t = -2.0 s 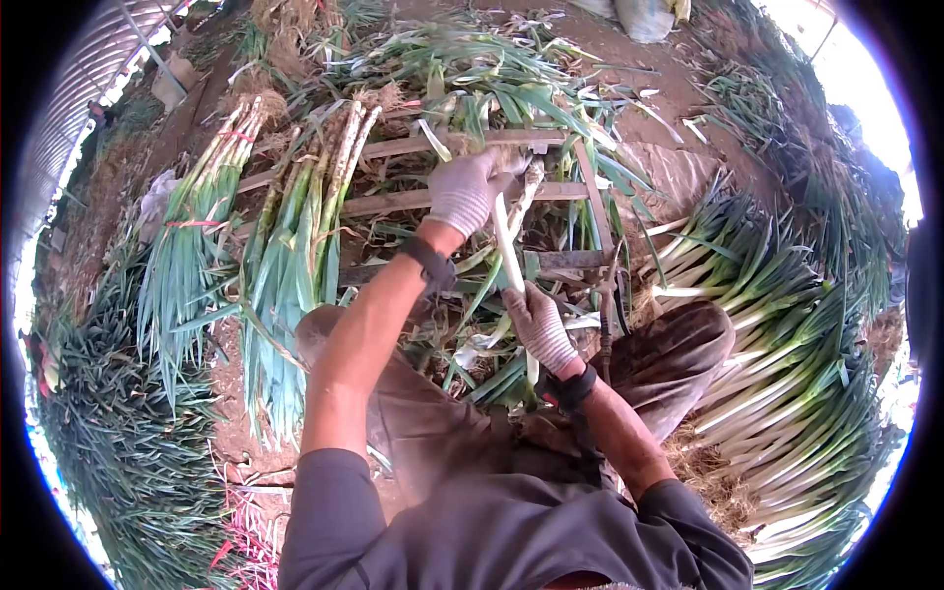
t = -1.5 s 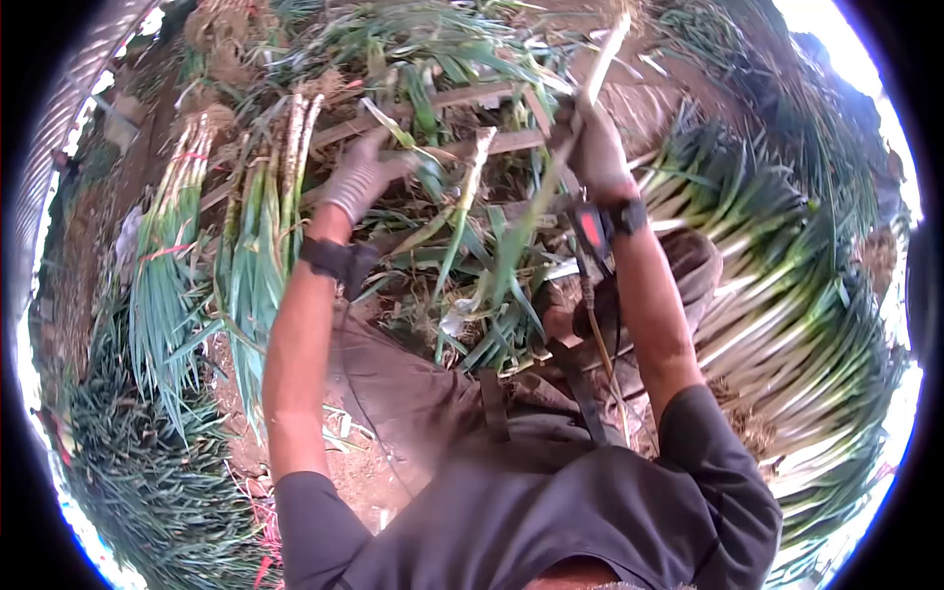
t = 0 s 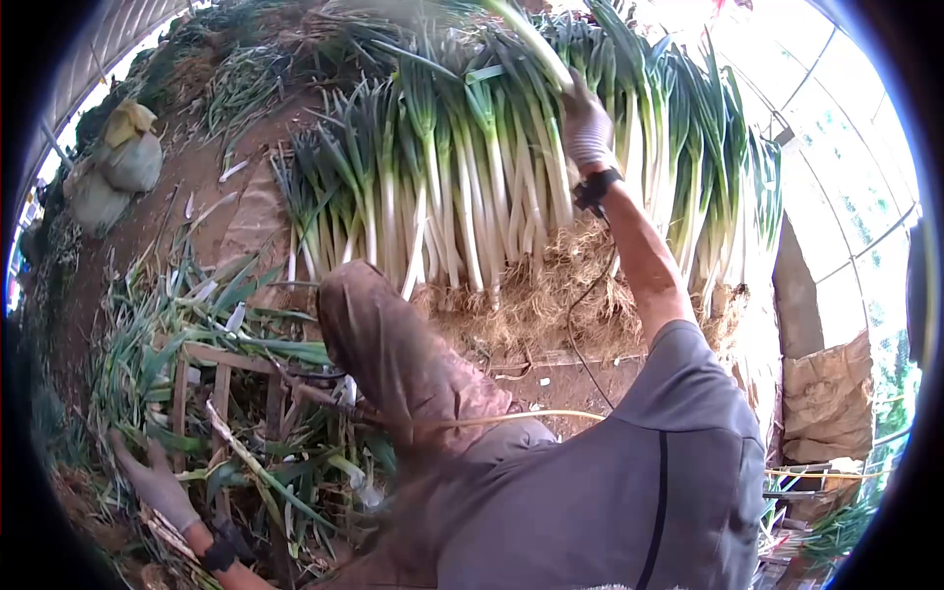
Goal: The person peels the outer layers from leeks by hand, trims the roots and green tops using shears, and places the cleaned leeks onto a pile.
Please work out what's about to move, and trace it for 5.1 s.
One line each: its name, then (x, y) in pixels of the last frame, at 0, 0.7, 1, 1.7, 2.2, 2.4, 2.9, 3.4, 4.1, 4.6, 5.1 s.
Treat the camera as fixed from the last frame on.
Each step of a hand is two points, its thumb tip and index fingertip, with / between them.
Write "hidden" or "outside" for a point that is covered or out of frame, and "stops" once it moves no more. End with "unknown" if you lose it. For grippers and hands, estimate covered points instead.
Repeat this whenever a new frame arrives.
bunch of loose leek leaves: (317, 479) (317, 479) (317, 479) (317, 479) (344, 472) (337, 467) (359, 464) (361, 473) (81, 415) (137, 436) (137, 436)
metal air gun with hose: (307, 391) (307, 391) (287, 381) (296, 381) stops
left hand: (151, 447)/(115, 431) (254, 526)/(225, 530) (277, 481)/(251, 482) (158, 515)/(142, 520) (326, 474)/(295, 489) (307, 476)/(275, 483) (325, 463)/(320, 460) (326, 490)/(328, 486) unknown
right hand: (564, 100)/(567, 82) (326, 248)/(321, 227) (285, 431)/(273, 399) (315, 476)/(331, 478) (330, 431)/(361, 434) (335, 426)/(356, 428) (340, 458)/(337, 457) (330, 459)/(342, 469) unknown

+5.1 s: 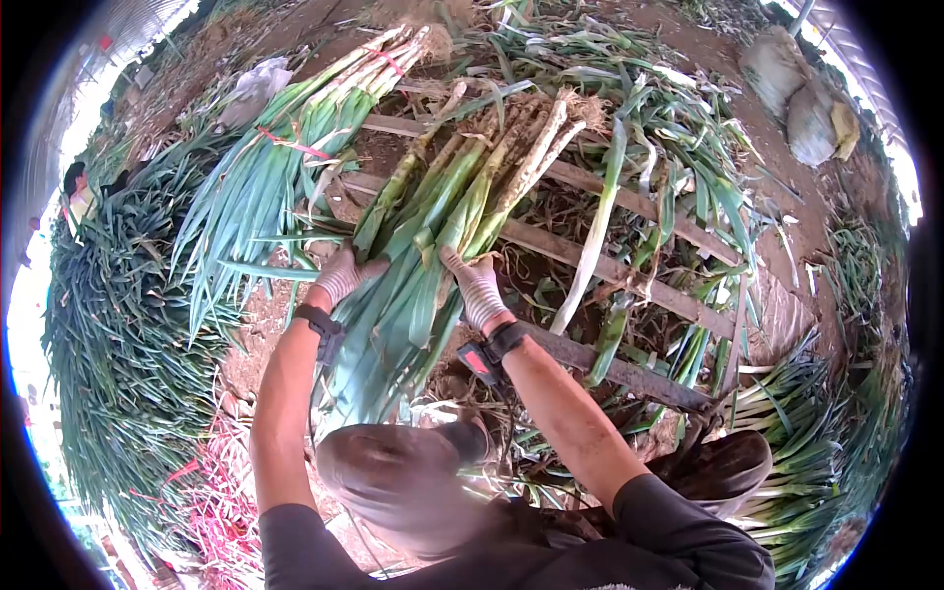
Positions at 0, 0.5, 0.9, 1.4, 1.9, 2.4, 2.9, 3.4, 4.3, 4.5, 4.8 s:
bunch of unpeeled leeks: (417, 243) (498, 261) (609, 327) (586, 340) (588, 332) (566, 325) (564, 317) (561, 325) (548, 335) stops
metal air gun with hose: (703, 427) (703, 427) (703, 427) (703, 427) (703, 427) (703, 427) (703, 427) (700, 399) (684, 412) stops
single leek: hidden hidden hidden hidden hidden hidden (664, 308) (664, 308) (675, 302) (677, 298) (681, 295)
left hand: (385, 264)/(358, 241) (485, 302)/(472, 270) (556, 386)/(546, 368) (379, 413)/(360, 394) (580, 324)/(527, 277) (498, 296)/(483, 287) (531, 296)/(518, 260) (520, 341)/(535, 302) (669, 310)/(668, 298) (665, 307)/(667, 291) (665, 310)/(661, 291)
right hand: (444, 250)/(466, 248) (535, 258)/(528, 260) (675, 336)/(660, 338) (670, 330)/(661, 330) (650, 336)/(645, 335) (634, 353)/(637, 345) (618, 343)/(629, 344) (688, 401)/(715, 390) (679, 458)/(712, 433) stops

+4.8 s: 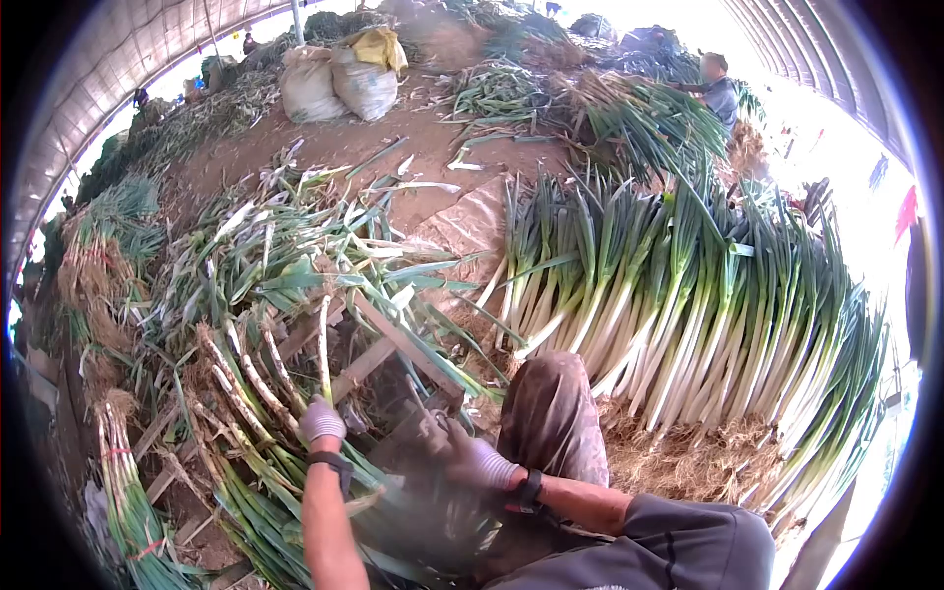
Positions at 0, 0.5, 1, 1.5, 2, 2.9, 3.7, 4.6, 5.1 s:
metal air gun with hose: (432, 428) (416, 393) (419, 483) (425, 518) (432, 494) (415, 475) (341, 425) (388, 459) (379, 451)
single leek: (325, 391) (266, 355) (343, 445) (343, 445) (356, 438) (353, 437) (352, 441) (356, 420) (356, 420)
left hand: (331, 410)/(316, 406) (269, 361)/(276, 359) (391, 472)/(366, 464) (422, 501)/(416, 498) (424, 471)/(393, 468) (406, 472)/(381, 460) (404, 478)/(383, 462) (358, 455)/(343, 445) (400, 461)/(393, 446)
right hand: (450, 467)/(452, 417) (431, 438)/(435, 371) (454, 514)/(430, 465) (465, 535)/(449, 491) (471, 508)/(456, 482) (452, 492)/(437, 461) (372, 431)/(373, 415) (420, 472)/(403, 445) (425, 460)/(408, 433)

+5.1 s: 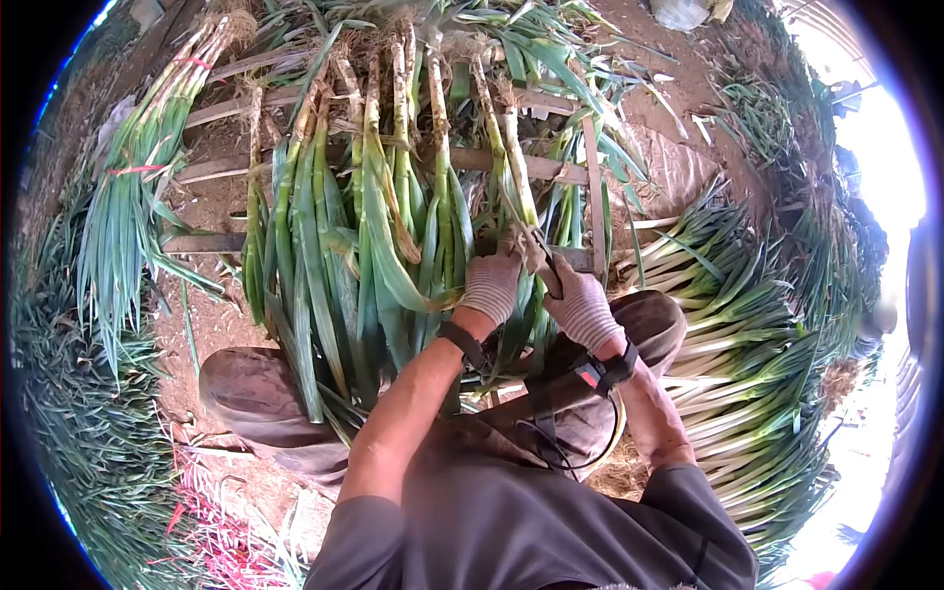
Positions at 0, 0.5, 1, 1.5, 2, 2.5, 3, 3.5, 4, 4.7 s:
metal air gun with hose: (531, 251) (531, 245) (531, 244) (528, 206) (511, 140) (502, 127) (484, 270) (472, 181) (450, 114) (510, 217)
single leek: (499, 177) (502, 172) (503, 173) (507, 184) (505, 179) (504, 174) (532, 185) stops
single leek: (443, 184) (443, 184) (443, 184) (443, 184) (443, 184) (443, 184) (441, 178) (441, 172) (444, 172) (474, 183)
left hand: (507, 273)/(512, 255) (517, 266)/(519, 263) (516, 270)/(518, 267) (516, 267)/(526, 238) (514, 266)/(527, 235) (510, 265)/(519, 238) (440, 226)/(439, 207) (449, 217)/(437, 202) (459, 210)/(432, 193) (484, 231)/(461, 215)
right hand: (548, 297)/(557, 261) (547, 287)/(557, 248) (547, 284)/(557, 257) (537, 240)/(552, 218) (516, 156)/(532, 156) (505, 156)/(515, 149) (494, 311)/(504, 270) (481, 213)/(492, 196) (456, 130)/(470, 135) (523, 257)/(528, 226)

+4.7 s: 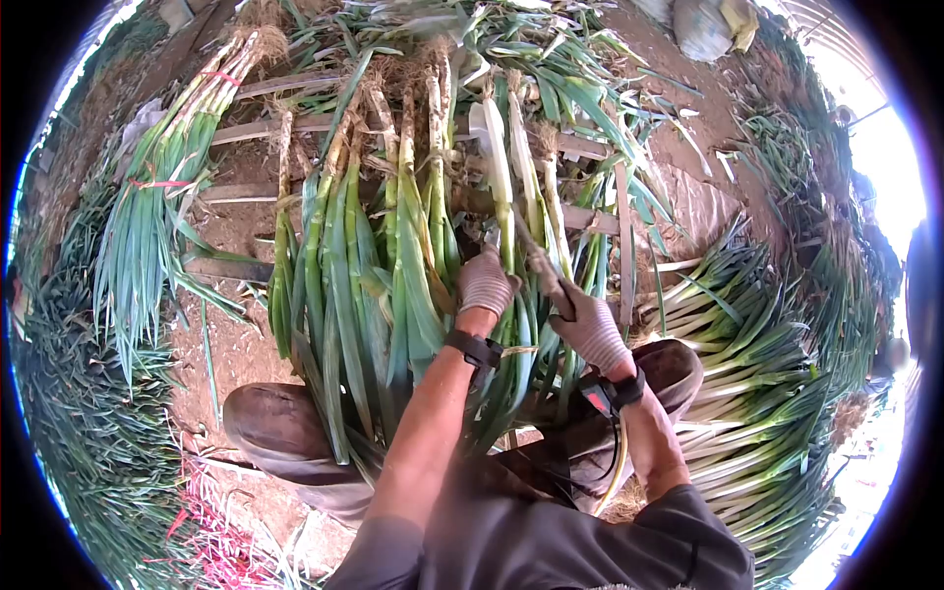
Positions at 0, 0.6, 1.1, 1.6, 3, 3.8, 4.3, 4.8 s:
metal air gun with hose: (544, 273) (504, 299) (480, 297) (479, 285) (482, 243) (549, 273) (472, 309) (484, 300)
single leek: (506, 229) (541, 239) stops
single leek: (438, 199) (438, 199) (434, 208) (435, 202) (460, 226) (523, 269) (512, 262) (512, 262)
single leek with yellowed leaf: (409, 221) (409, 221) (409, 221) (409, 221) (409, 221) (409, 221) (430, 219) (434, 223)
left hand: (516, 282)/(494, 264) (437, 265)/(425, 243) (447, 280)/(431, 259) (444, 255)/(428, 245) (468, 284)/(447, 259) (515, 350)/(506, 329) (448, 279)/(424, 265) (461, 281)/(425, 267)
right hand: (555, 314)/(561, 282) (521, 353)/(526, 308) (496, 343)/(501, 308) (490, 321)/(499, 286) (492, 283)/(494, 253) (541, 314)/(549, 275) (490, 353)/(498, 309) (499, 343)/(505, 303)

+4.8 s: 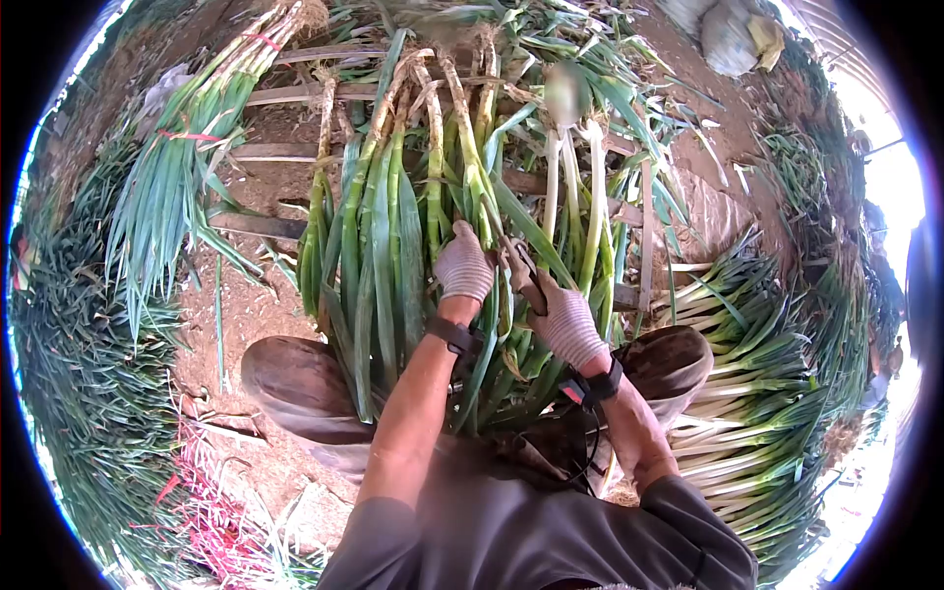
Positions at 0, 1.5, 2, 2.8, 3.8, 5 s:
metal air gun with hose: (521, 268) (483, 141) (577, 239) (500, 209) (508, 119) (536, 166)
single leek with yellowed leaf: (478, 192) (472, 175) (567, 245) (574, 167) stops
single leek: (485, 125) (485, 125) (485, 125) (474, 156) (482, 137) (492, 150)
left hand: (497, 251)/(463, 235) (497, 255)/(466, 235) (562, 319)/(545, 294) (466, 198)/(469, 183) (474, 163)/(467, 156) (492, 189)/(483, 183)
right hand: (532, 310)/(540, 273) (492, 172)/(499, 163) (574, 286)/(583, 248) (504, 243)/(516, 228) (509, 142)/(519, 137) (535, 199)/(544, 179)

